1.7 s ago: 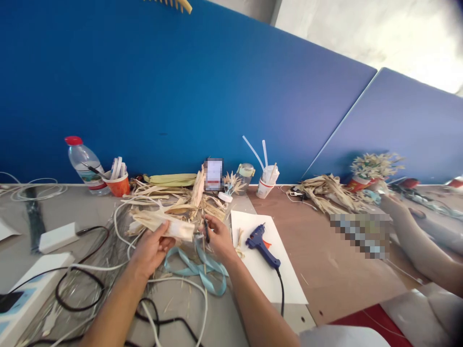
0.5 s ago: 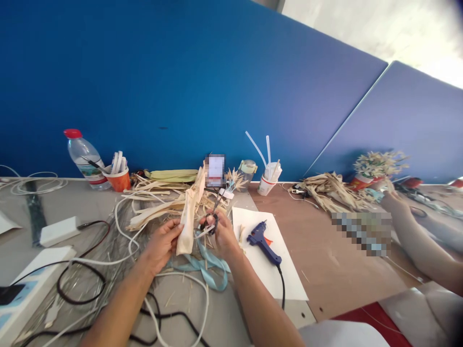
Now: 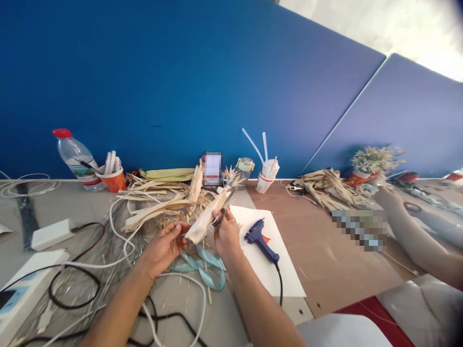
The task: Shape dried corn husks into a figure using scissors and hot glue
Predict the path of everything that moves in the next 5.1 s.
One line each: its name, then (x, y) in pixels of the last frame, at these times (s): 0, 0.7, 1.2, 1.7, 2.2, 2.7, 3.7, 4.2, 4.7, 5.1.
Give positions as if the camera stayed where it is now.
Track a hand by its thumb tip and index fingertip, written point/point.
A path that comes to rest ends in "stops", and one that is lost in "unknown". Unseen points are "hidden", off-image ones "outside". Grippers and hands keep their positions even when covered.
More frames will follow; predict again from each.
pale wide corn husk piece: (203, 221) (212, 218) (213, 218) (207, 219) (208, 220) (204, 218) (203, 220) (197, 220) (181, 207) (182, 208)
black-handled scissors: (221, 211) (227, 211) (229, 211) (224, 213) (223, 214) (220, 214) (216, 218) (212, 217) (215, 215) (204, 218)
left hand: (185, 228)/(186, 226) (166, 219)/(169, 218) (165, 223)/(167, 217) (186, 229)/(193, 217) (189, 228)/(193, 214) (182, 223)/(186, 233) (187, 227)/(194, 214) (184, 228)/(185, 213) (162, 220)/(163, 205) (164, 220)/(166, 204)
right hand: (214, 211)/(218, 209) (223, 207)/(226, 210) (224, 207)/(228, 209) (217, 210)/(222, 208) (217, 211)/(222, 209) (215, 211)/(221, 207) (211, 215)/(216, 211) (206, 217)/(211, 212) (209, 220)/(207, 211) (196, 222)/(200, 211)

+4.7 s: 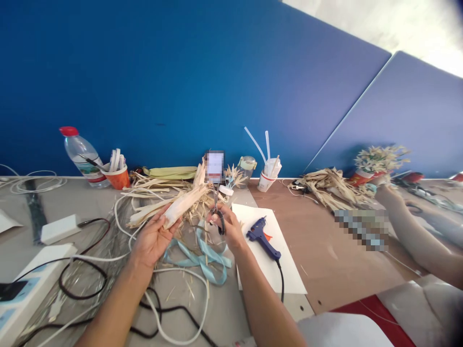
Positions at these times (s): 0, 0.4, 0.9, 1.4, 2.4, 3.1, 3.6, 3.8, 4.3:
black-handled scissors: (218, 212) (207, 214) (198, 218) (211, 214) (211, 214) (197, 217) (196, 219) (212, 214) (217, 209)
left hand: (166, 217)/(166, 201) (167, 217)/(169, 201) (174, 219)/(175, 203) (168, 217)/(169, 203) (168, 217)/(170, 203) (172, 218)/(176, 204) (163, 216)/(163, 200) (162, 216)/(162, 201) (174, 216)/(174, 204)
right hand: (212, 216)/(210, 208) (199, 218)/(203, 208) (193, 223)/(195, 213) (206, 215)/(210, 207) (208, 216)/(211, 205) (196, 226)/(196, 213) (196, 230)/(196, 216) (209, 217)/(211, 205) (205, 214)/(209, 204)

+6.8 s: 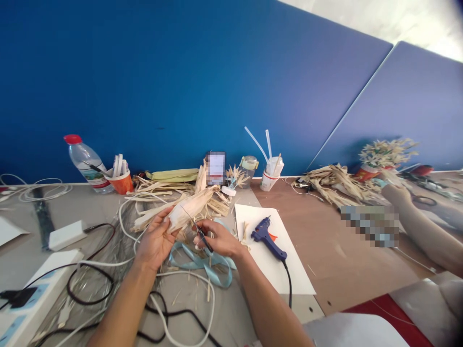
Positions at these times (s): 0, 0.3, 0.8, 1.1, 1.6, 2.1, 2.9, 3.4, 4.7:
pale wide corn husk piece: (189, 209) (184, 207) (204, 219) (205, 220) (201, 214) (186, 207) (189, 208) stops
black-handled scissors: (199, 231) (204, 228) (222, 213) (225, 212) (224, 212) (220, 222) (204, 229) stops
left hand: (171, 217)/(170, 208) (168, 216)/(164, 204) (189, 223)/(191, 214) (189, 224)/(193, 215) (188, 227)/(188, 212) (173, 222)/(172, 205) (175, 223)/(174, 206) (177, 224)/(176, 209) (178, 225)/(177, 211)
right hand: (196, 242)/(193, 235) (197, 235)/(194, 226) (216, 211)/(220, 205) (219, 209)/(224, 205) (219, 210)/(220, 205) (213, 219)/(210, 219) (200, 238)/(201, 237) stops

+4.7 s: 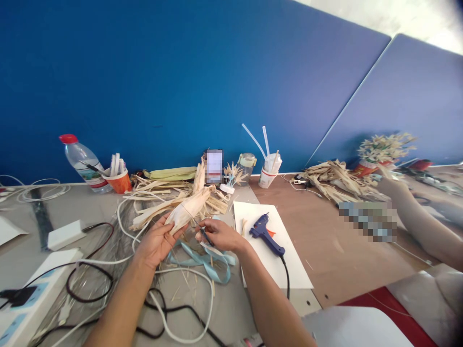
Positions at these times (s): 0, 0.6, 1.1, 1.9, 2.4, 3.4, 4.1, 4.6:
pale wide corn husk piece: (187, 209) (186, 211) (185, 211) (184, 212) (180, 216) (185, 221) (178, 212) (187, 220)
black-handled scissors: (200, 229) (200, 229) (200, 227) (200, 227) (202, 228) (201, 225) (212, 212) (206, 220)
left hand: (176, 223)/(175, 209) (175, 223)/(174, 209) (175, 223)/(173, 210) (175, 222)/(173, 212) (176, 223)/(174, 213) (181, 226)/(180, 216) (180, 218)/(184, 216) (188, 222)/(184, 223)
right hand: (197, 238)/(196, 235) (196, 238)/(195, 235) (196, 238)/(195, 235) (200, 237)/(197, 236) (199, 237)/(195, 235) (200, 234)/(196, 234) (210, 223)/(214, 211) (209, 226)/(211, 217)

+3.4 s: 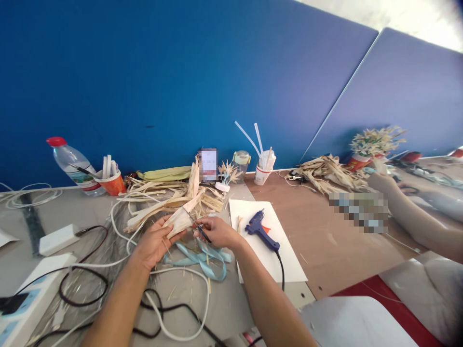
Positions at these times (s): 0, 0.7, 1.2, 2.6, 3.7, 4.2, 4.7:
pale wide corn husk piece: (179, 221) (172, 212) (181, 220) (183, 221) (194, 224) (196, 229) (195, 228)
black-handled scissors: (196, 225) (205, 211) (199, 219) (199, 214) (209, 204) (201, 209) (201, 209)
left hand: (176, 226)/(175, 217) (174, 218)/(178, 216) (182, 222)/(179, 223) (182, 222)/(179, 223) (188, 223)/(186, 227) (193, 226)/(189, 230) unknown
right hand: (195, 234)/(191, 233) (206, 222)/(209, 210) (204, 225)/(206, 216) (202, 220)/(204, 208) (196, 222)/(196, 223) (195, 224)/(194, 225) (191, 223)/(192, 222)

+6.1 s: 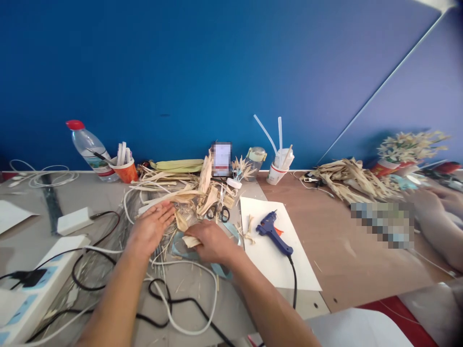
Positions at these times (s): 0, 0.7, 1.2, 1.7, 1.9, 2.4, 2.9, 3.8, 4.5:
pale wide corn husk piece: (192, 240) (207, 224) (201, 229) (212, 219) (214, 216) (218, 212) (219, 211) (217, 214) (211, 224)
light blue ribbon: (206, 253) (206, 255) (201, 245) (216, 240) (218, 240) (213, 243) stops
long dried corn husk: (166, 198) (166, 198) (164, 199) (166, 199) (166, 197) (169, 189) (165, 186) (160, 202) (160, 202)
left hand: (166, 209)/(167, 203) (171, 210)/(174, 202) (171, 209)/(174, 202) (167, 207)/(169, 204) (168, 208)/(170, 205) (165, 207)/(166, 200) (159, 203)/(159, 194) (178, 212)/(184, 208) (179, 211)/(183, 209)
right hand: (199, 243)/(186, 241) (210, 227)/(200, 221) (207, 235)/(199, 225) (214, 225)/(207, 217) (214, 223)/(208, 214) (218, 218)/(212, 210) (218, 217)/(213, 209) (210, 217)/(204, 216) (208, 228)/(201, 225)

